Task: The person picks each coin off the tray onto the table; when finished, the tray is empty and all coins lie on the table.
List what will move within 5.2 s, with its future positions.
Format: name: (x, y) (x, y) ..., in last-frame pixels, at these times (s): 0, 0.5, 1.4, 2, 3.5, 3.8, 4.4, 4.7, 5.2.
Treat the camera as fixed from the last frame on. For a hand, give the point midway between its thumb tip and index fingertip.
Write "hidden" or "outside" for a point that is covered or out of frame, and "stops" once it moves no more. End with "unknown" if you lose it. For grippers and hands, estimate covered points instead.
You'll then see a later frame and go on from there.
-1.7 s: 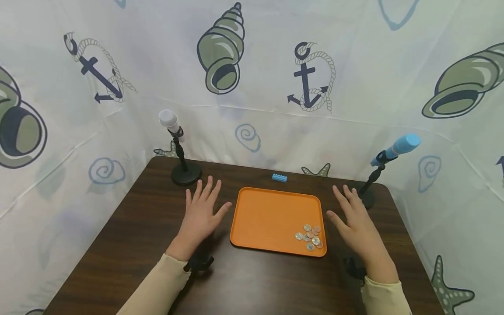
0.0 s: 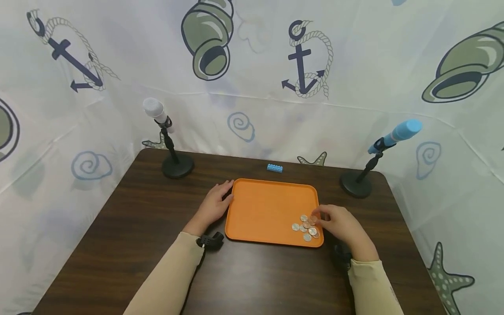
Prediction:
copper coin: (311, 224) (311, 223) (341, 203) (332, 209) hidden (326, 206) stops
silver coin: (313, 231) (313, 231) (313, 231) (313, 231) (313, 231) (313, 231) (310, 232) (320, 224) (337, 211)
right hand: (306, 219) (306, 222) (333, 202) (325, 205) (314, 211) (313, 225) (303, 234) (305, 233) (330, 212)

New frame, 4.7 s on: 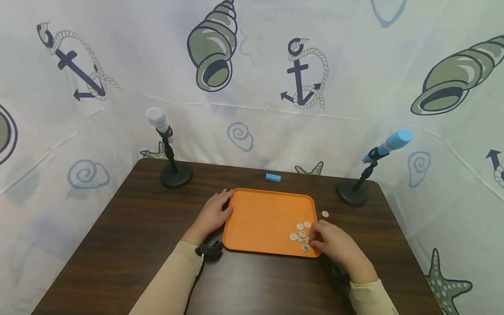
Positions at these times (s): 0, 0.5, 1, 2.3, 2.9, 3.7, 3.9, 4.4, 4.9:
silver coin: (319, 232) (335, 219) (335, 214) stops
right hand: (304, 241) (328, 220) (331, 217) (330, 216) (328, 218) (308, 224) (301, 230) (306, 242) (307, 241)

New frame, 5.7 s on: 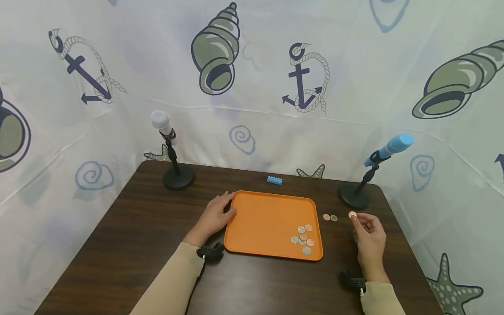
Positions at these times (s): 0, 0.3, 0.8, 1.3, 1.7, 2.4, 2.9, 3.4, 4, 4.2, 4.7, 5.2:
copper coin: (352, 215) (352, 215) (340, 222) (340, 222) (342, 223) (341, 219) stops
copper coin: (303, 237) (303, 237) (303, 237) (303, 237) (303, 237) (303, 237) (303, 237) (303, 237) (302, 236) (302, 235) (322, 225) (351, 215)
right hand: (344, 215) (346, 216) (333, 221) (334, 221) (336, 222) (336, 221) (336, 220) (325, 221) (295, 238) (294, 238) (313, 222) (346, 212)

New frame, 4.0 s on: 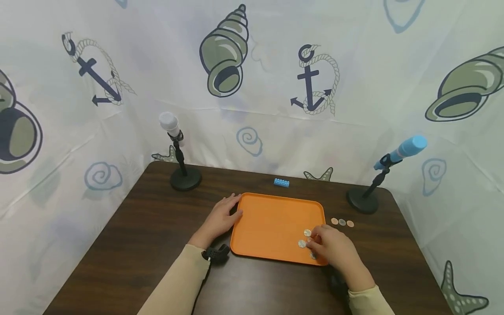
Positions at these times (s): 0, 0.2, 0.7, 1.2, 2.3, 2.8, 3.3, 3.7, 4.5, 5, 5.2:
copper coin: (310, 240) (309, 239) (330, 229) (360, 219) (360, 225) stops
silver coin: (307, 233) (307, 233) (307, 233) (307, 233) (307, 233) (307, 233) (307, 233) (307, 233) (307, 231) (311, 228) (334, 220)
right hand: (303, 241) (302, 242) (321, 225) (355, 216) (355, 223) (353, 223) (356, 221) (359, 216) (299, 232) (304, 226) (329, 219)

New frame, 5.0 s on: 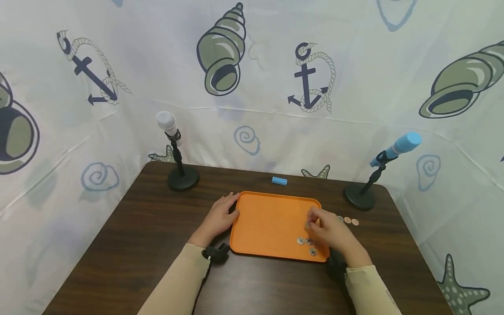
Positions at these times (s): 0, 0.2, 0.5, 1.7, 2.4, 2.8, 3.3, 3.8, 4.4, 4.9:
silver coin: (309, 225) (332, 217) (362, 222) stops
copper coin: (317, 244) (317, 244) (317, 244) (317, 244) (317, 244) (317, 244) (317, 244) (316, 244) (315, 244) (330, 226)
right hand: (302, 224) (327, 216) (357, 220) (359, 224) (358, 223) (357, 223) (327, 222) (309, 242) (308, 244) (322, 226)

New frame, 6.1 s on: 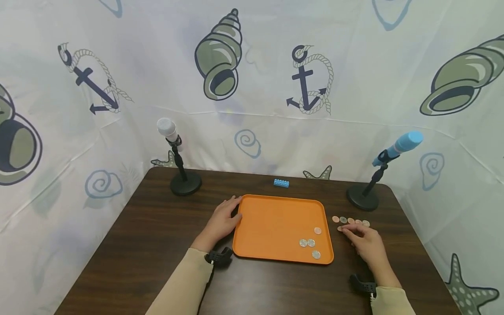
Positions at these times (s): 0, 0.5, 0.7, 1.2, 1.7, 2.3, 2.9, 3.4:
right hand: (335, 229) (331, 228) (331, 228) (330, 227) (307, 229) (309, 231) (309, 237) (307, 238)

